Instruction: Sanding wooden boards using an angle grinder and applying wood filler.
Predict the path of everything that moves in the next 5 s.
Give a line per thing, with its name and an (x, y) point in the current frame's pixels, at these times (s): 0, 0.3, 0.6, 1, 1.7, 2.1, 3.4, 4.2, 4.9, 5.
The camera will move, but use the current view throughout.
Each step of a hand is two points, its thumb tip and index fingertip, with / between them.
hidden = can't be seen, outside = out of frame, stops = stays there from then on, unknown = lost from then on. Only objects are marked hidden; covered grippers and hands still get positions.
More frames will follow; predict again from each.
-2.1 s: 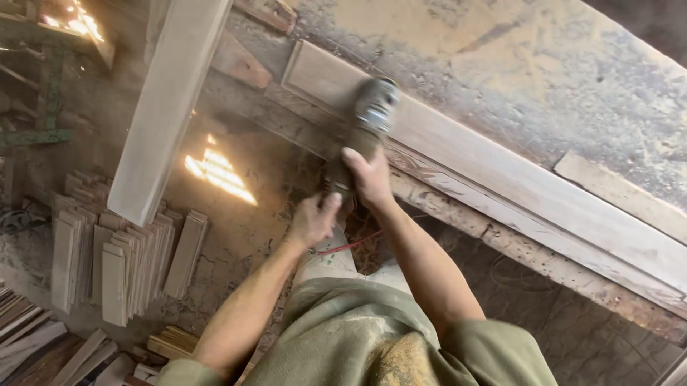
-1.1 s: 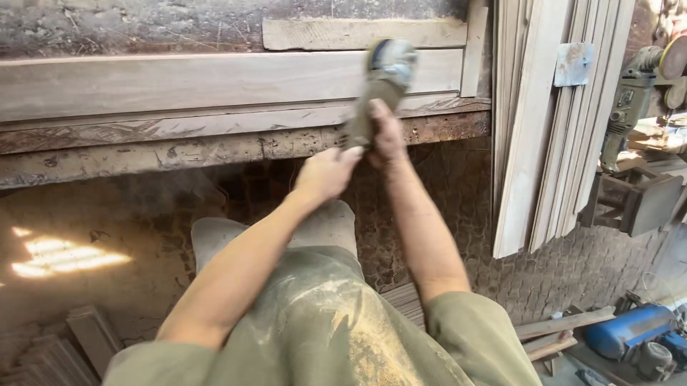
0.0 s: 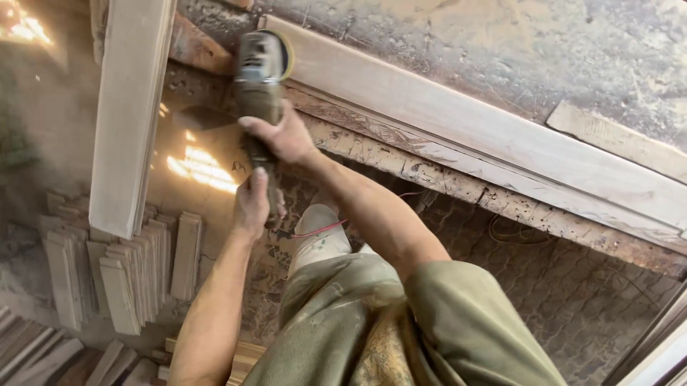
angle grinder with yellow sanding disc: (259, 107) (328, 136) (519, 200) (679, 261) (350, 145) (290, 135) (678, 247) (291, 136) (536, 239) (575, 275)
left hand: (256, 164)/(278, 189) (311, 190)/(321, 224) (484, 248)/(454, 265) (667, 298)/(608, 281) (330, 208)/(327, 227) (289, 192)/(303, 218) (661, 290)/(603, 282) (284, 193)/(300, 229) (489, 281)/(469, 275) (524, 315)/(506, 290)
right hand: (231, 124)/(244, 111) (305, 149)/(316, 137) (502, 207)/(505, 197) (671, 255)/(651, 241) (325, 160)/(339, 142) (264, 153)/(282, 136) (660, 244)/(647, 231) (268, 156)/(280, 134) (537, 240)/(522, 228) (583, 273)/(561, 253)

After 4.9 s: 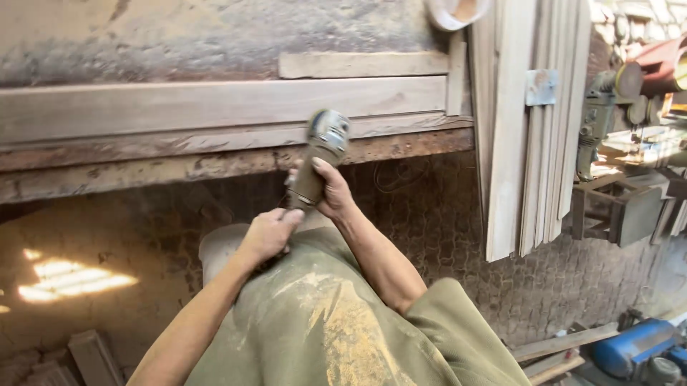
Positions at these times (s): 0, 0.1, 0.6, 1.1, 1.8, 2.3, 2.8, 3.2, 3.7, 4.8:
angle grinder with yellow sanding disc: (318, 163) (362, 175) (437, 242) (365, 260) (288, 181) (287, 207) (272, 225) (233, 109) (209, 178) (191, 291)
long pale wooden board: (220, 105) (220, 105) (231, 106) (227, 114) outside outside hidden hidden hidden outside
long pale wooden board: (513, 91) (513, 91) (513, 91) (513, 91) (513, 91) (513, 91) (513, 91) (513, 91) (512, 65) (321, 108)
left hand: (302, 218)/(296, 223) (340, 228)/(328, 217) (285, 115)/(259, 94) (252, 120)/(242, 109) outside outside outside (239, 171)/(214, 124) (243, 196)/(216, 165) (236, 291)/(189, 284)
right hand: (314, 163)/(301, 161) (364, 170)/(347, 165) (459, 238)/(440, 227) (382, 262)/(368, 241) (298, 171)/(289, 159) (295, 203)/(291, 186) (280, 225)/(290, 204) (203, 145)/(230, 96) (478, 155)/(519, 147) (405, 195)/(406, 146)

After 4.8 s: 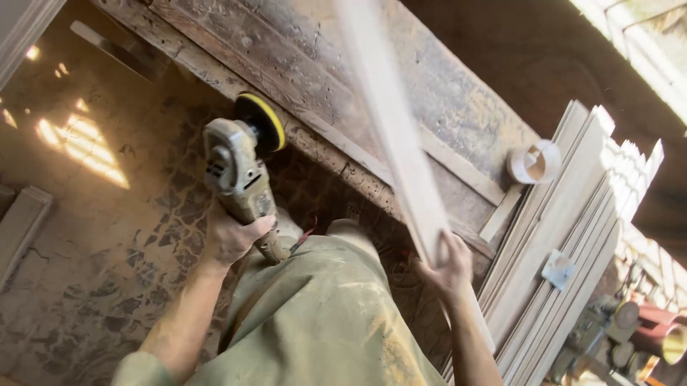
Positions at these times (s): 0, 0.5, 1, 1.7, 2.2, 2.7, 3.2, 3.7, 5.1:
angle grinder with yellow sanding disc: (247, 191) (240, 269) (285, 246) (416, 197) (338, 146) (158, 5) (307, 109) (455, 212) (278, 99)
long pale wooden board: (403, 161) (337, 124) (352, 129) (345, 127) stops
left hand: (270, 219)/(252, 184) (287, 275)/(249, 261) (306, 259)/(281, 233) (406, 233)/(391, 205) (301, 199)/(292, 191) (140, 52)/(162, 95) (280, 153)/(268, 180) (419, 234)/(404, 238) (248, 142)/(236, 169)
right hand: (418, 264)/(443, 228) (377, 176)/(387, 144) (386, 164)/(395, 143) (400, 203)/(397, 189) (326, 139)/(330, 135) (136, 1)/(153, 7) (297, 105)/(304, 107) (455, 204)/(446, 199) (260, 95)/(272, 102)

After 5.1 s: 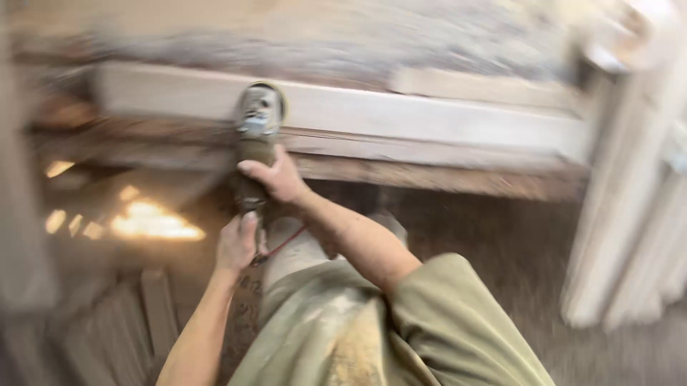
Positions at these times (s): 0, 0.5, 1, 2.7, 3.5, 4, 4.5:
angle grinder with yellow sanding disc: (255, 150) (537, 172) (382, 163) (553, 273) (483, 244) (432, 223) (433, 214)
long pale wooden board: (349, 113) (349, 113) (349, 113) (349, 113) (312, 115) (156, 195) outside
left hand: (256, 214)/(263, 238) (505, 217)/(481, 215) (365, 221)/(349, 231) (465, 231)/(447, 210) (341, 116)/(328, 96) (162, 154)/(158, 170) outside
right hand: (235, 167)/(252, 154) (527, 172)/(517, 167) (369, 177)/(370, 159) (570, 279)/(549, 252) unknown

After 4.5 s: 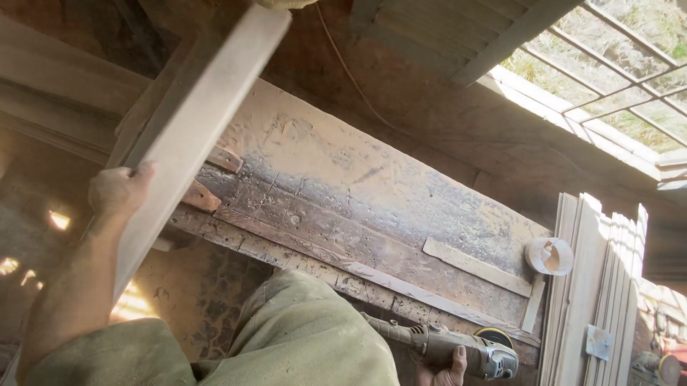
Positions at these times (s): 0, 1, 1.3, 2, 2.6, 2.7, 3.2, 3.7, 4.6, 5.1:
angle grinder with yellow sanding disc: (451, 350) (486, 330) (490, 301) (485, 340) outside outside outside outside (453, 335) (405, 319)
long pale wooden board: (166, 172) hidden hidden hidden (120, 198) stops
long pale wooden board: (580, 306) (580, 306) (580, 306) (566, 328) (504, 309) (469, 318) (380, 254) (387, 256) (382, 252) (382, 252)
left hand: (148, 160)/(133, 190) (477, 367)/(494, 328) (490, 330)/(487, 296) (493, 358)/(484, 326) outside outside outside outside (404, 377)/(399, 356) (381, 369)/(365, 359)
right hand: (459, 351)/(459, 338) (474, 333)/(481, 327) (506, 354)/(516, 346) outside/(582, 384) outside outside/(525, 373) (429, 300)/(429, 274) (440, 294)/(442, 272) (466, 336)/(455, 322) (405, 317)/(400, 308)

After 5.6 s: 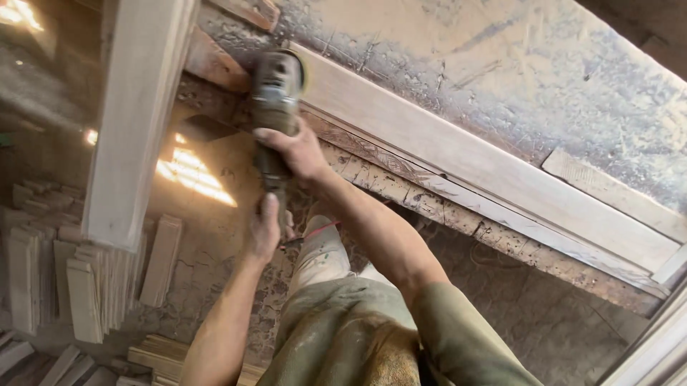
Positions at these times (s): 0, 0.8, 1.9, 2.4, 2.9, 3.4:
angle grinder with yellow sanding disc: (274, 123) (322, 145) (538, 238) (258, 133) (472, 228) (635, 302)
left hand: (271, 192)/(294, 221) (303, 212)/(317, 241) (499, 276)/(468, 277) (257, 203)/(280, 227) (436, 272)/(421, 286) (585, 320)/(548, 312)
right hand: (258, 138)/(270, 123) (304, 162)/(318, 148) (539, 243)/(529, 230) (241, 153)/(254, 141) (475, 235)/(475, 220) (637, 303)/(619, 283)

